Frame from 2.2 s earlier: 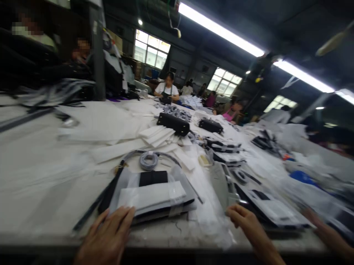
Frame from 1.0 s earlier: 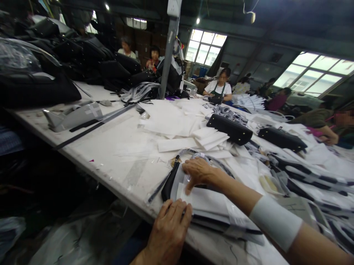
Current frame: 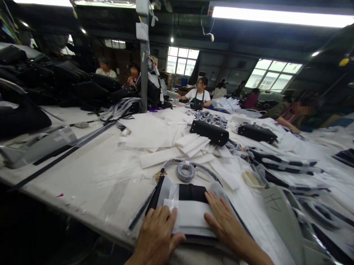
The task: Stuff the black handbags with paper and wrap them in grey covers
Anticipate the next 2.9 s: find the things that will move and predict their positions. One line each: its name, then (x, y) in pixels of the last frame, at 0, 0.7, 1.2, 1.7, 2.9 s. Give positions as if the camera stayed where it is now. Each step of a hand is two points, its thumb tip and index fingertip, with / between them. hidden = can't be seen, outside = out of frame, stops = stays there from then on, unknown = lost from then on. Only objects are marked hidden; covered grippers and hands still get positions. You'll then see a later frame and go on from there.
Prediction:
left hand: (182, 233)/(176, 209) (171, 219)/(175, 211) (179, 229)/(182, 213) (192, 240)/(192, 207) (183, 163)/(180, 158)
right hand: (205, 212)/(204, 194) (231, 208)/(224, 193) (214, 243)/(208, 207) (190, 238)/(191, 205) (211, 200)/(203, 209)

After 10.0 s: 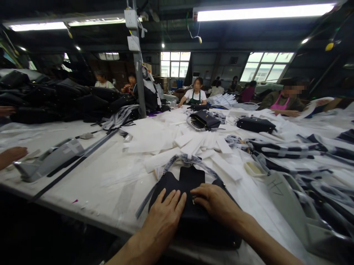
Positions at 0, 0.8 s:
left hand: (176, 212)/(186, 196) (182, 218)/(188, 205)
right hand: (196, 200)/(190, 196) (197, 211)/(187, 196)

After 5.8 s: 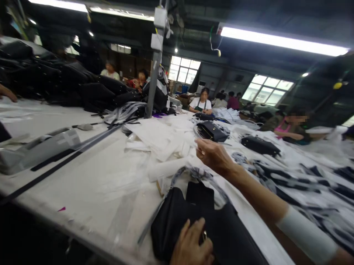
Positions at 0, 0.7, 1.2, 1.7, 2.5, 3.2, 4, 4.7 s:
black handbag with gold clasp: (202, 225) (203, 231) (203, 231) (203, 231) (203, 231) (203, 231) (203, 231) (204, 235)
translucent grey cover sheet: (180, 144) (203, 219) (208, 222) (208, 227) (204, 226) (204, 225) (203, 225) (202, 229)
left hand: (210, 256)/(210, 246) (197, 262)/(202, 262) outside (190, 258)/(193, 258) (193, 251)/(196, 254) (197, 257)/(210, 248) (198, 260)/(210, 259) (198, 221)/(202, 218)
right hand: (200, 153)/(196, 152) (207, 260)/(195, 244) outside/(190, 254) (207, 245)/(199, 236) (212, 251)/(205, 238) (208, 247)/(202, 250) (203, 227)/(198, 209) (209, 223)/(202, 219)

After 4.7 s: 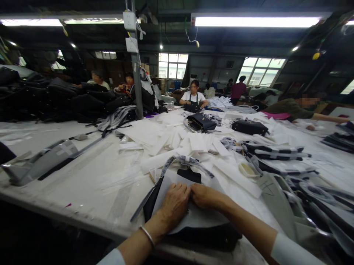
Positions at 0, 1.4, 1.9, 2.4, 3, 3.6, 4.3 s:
translucent grey cover sheet: (191, 204) (185, 203) (184, 207) (181, 211) (184, 204) stops
left hand: (185, 197)/(188, 194) (186, 187)/(183, 191) (181, 183)/(179, 183) (177, 180)/(173, 177) (183, 192)/(186, 191) (188, 230)/(193, 223) (186, 246)/(193, 228)
right hand: (194, 197)/(189, 196) (196, 184)/(203, 173) (198, 187)/(198, 186) (199, 201)/(191, 193) (192, 214)/(183, 204) (194, 214)/(188, 209) (190, 216)/(189, 222)

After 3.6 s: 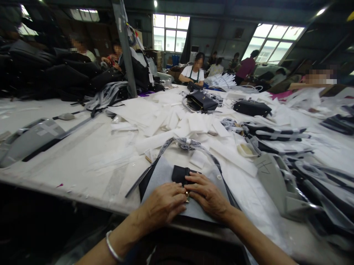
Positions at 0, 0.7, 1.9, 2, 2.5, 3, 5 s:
black handbag with gold clasp: (185, 191) (186, 192) (177, 182) (177, 182) (177, 182) (177, 182) hidden
folded white paper strip: (235, 158) (235, 158) (235, 158) (235, 158) (224, 152) (171, 174) hidden
left hand: (184, 208)/(189, 202) (181, 220)/(189, 205) (175, 199)/(184, 192) (177, 200)/(184, 190) (177, 203)/(186, 191) (182, 200)/(185, 191) unknown
right hand: (190, 193)/(184, 188) (186, 195)/(185, 200) (193, 203)/(189, 187) (197, 200)/(194, 185) (234, 162)/(232, 157) (198, 176)/(189, 173) unknown

